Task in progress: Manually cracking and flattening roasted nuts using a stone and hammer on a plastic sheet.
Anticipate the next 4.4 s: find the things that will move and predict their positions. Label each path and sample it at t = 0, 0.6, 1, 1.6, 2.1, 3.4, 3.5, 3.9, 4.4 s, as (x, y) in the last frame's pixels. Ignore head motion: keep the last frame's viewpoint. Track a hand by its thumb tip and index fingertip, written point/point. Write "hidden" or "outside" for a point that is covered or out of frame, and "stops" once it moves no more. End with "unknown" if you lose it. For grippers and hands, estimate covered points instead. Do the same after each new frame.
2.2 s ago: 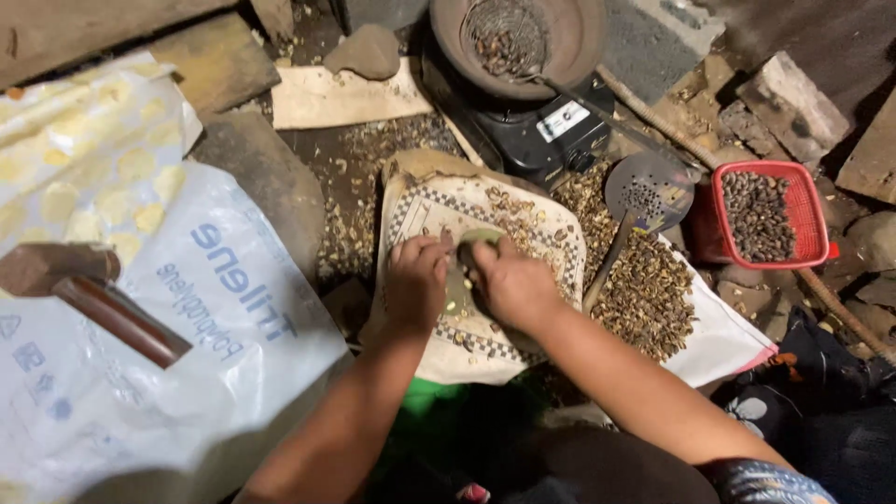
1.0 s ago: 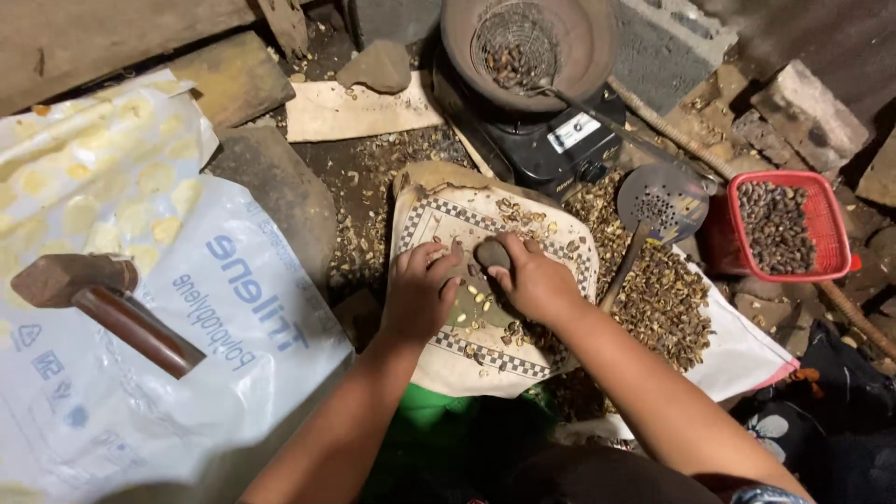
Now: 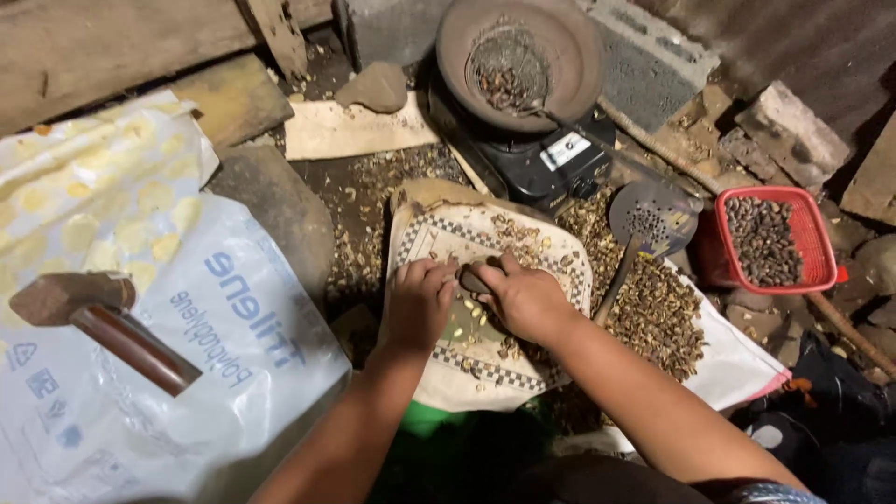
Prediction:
rounded grey-brown pounding stone: (476, 279) (470, 263) (463, 266) (469, 260) (475, 274) (525, 266) (534, 267) stops
handful of shelled nut kernels: hidden hidden hidden hidden hidden (477, 309) (477, 309) (477, 309) (454, 277)
left hand: (452, 285)/(453, 265) (441, 292)/(436, 274) (439, 283)/(439, 277) (435, 292)/(435, 279) (443, 271)/(445, 242) (446, 297)/(430, 261) (441, 301)/(430, 271) (456, 334)/(459, 314) (444, 268)/(452, 256)
right hand: (480, 300)/(478, 269) (468, 285)/(473, 250) (471, 287)/(473, 268) (467, 277)/(474, 245) (474, 290)/(481, 262) (509, 294)/(512, 263) (513, 298)/(491, 287) (489, 306)/(489, 294) (463, 276)/(464, 271)

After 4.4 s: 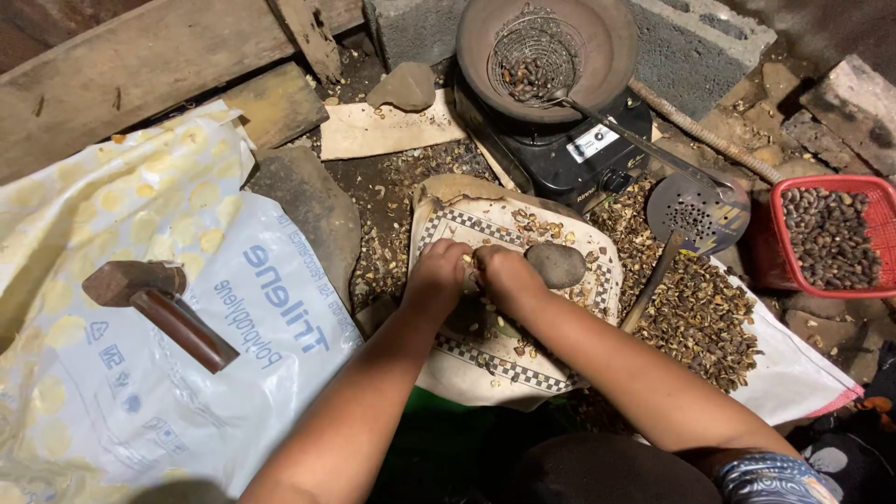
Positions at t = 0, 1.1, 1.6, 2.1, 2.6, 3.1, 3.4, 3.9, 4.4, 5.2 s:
short metal hammer with brown handle: (155, 300) (155, 300) (155, 300) (155, 300) (155, 300) (163, 294) (150, 298) (84, 301) (99, 301) (109, 308)
handful of shelled nut kernels: (469, 270) (451, 324) (440, 323) (434, 327) (182, 234) hidden hidden hidden hidden hidden
left hand: (460, 262)/(468, 250) (440, 299)/(457, 304) (436, 300)/(447, 304) (430, 303)/(436, 305) (198, 190)/(225, 177) (96, 341)/(92, 324) (103, 335)/(98, 329) (102, 331)/(97, 317) (87, 337)/(85, 325) (88, 355)/(59, 338)
right hand: (481, 270)/(482, 265) (496, 305)/(494, 300) (468, 306)/(467, 298) (482, 322)/(479, 310) (409, 270)/(402, 250) (173, 304)/(197, 274) (174, 308)/(194, 279) (110, 300)/(136, 277) (127, 306)/(155, 287) (130, 314)/(155, 288)

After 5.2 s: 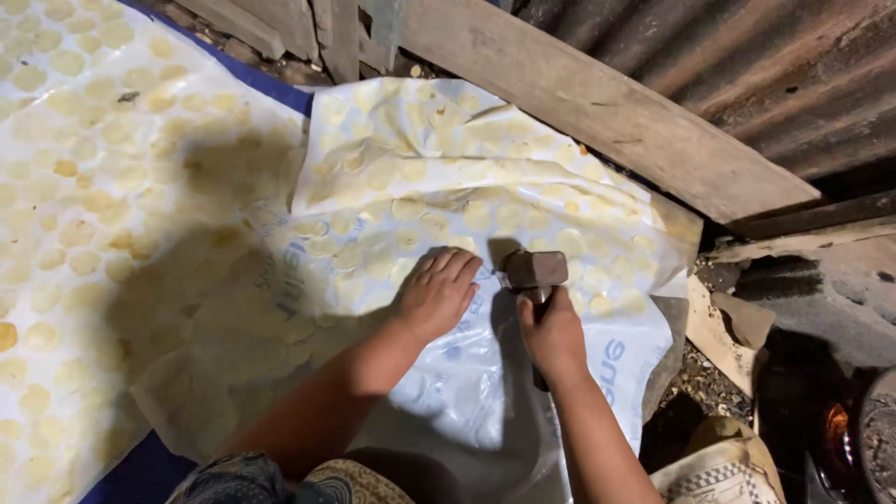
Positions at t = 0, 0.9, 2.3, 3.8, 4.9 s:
short metal hammer with brown handle: (538, 288) (546, 272) (567, 273) (477, 282) (501, 273)
left hand: (479, 291)/(481, 262) (464, 276)/(464, 273) (451, 282)/(440, 276) (418, 284)/(418, 279) (431, 264)/(426, 263)
right hand: (523, 293)/(548, 292) (526, 284)/(548, 282) (534, 287)/(548, 262) (474, 295)/(498, 290) (492, 279)/(509, 280)

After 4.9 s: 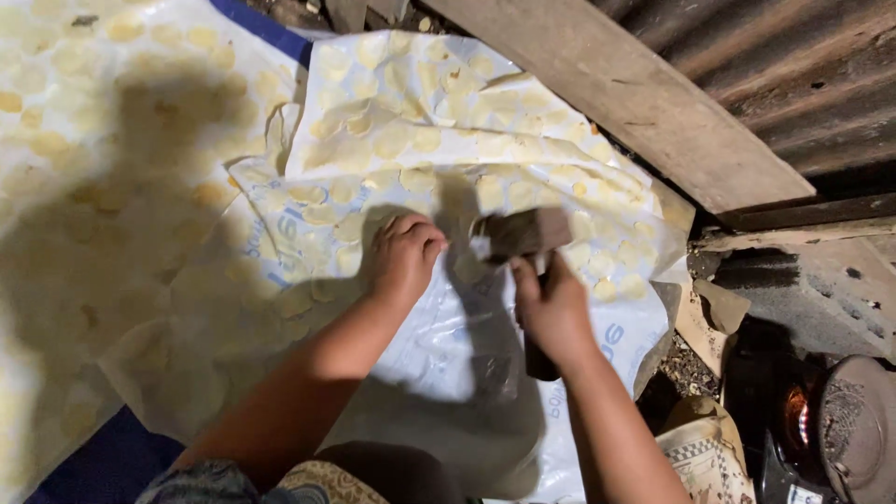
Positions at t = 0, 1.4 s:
short metal hammer with brown handle: (531, 258) (466, 249)
left hand: (444, 242)/(439, 240) (393, 260)/(404, 225)
right hand: (515, 262)/(528, 263) (456, 257)/(484, 249)

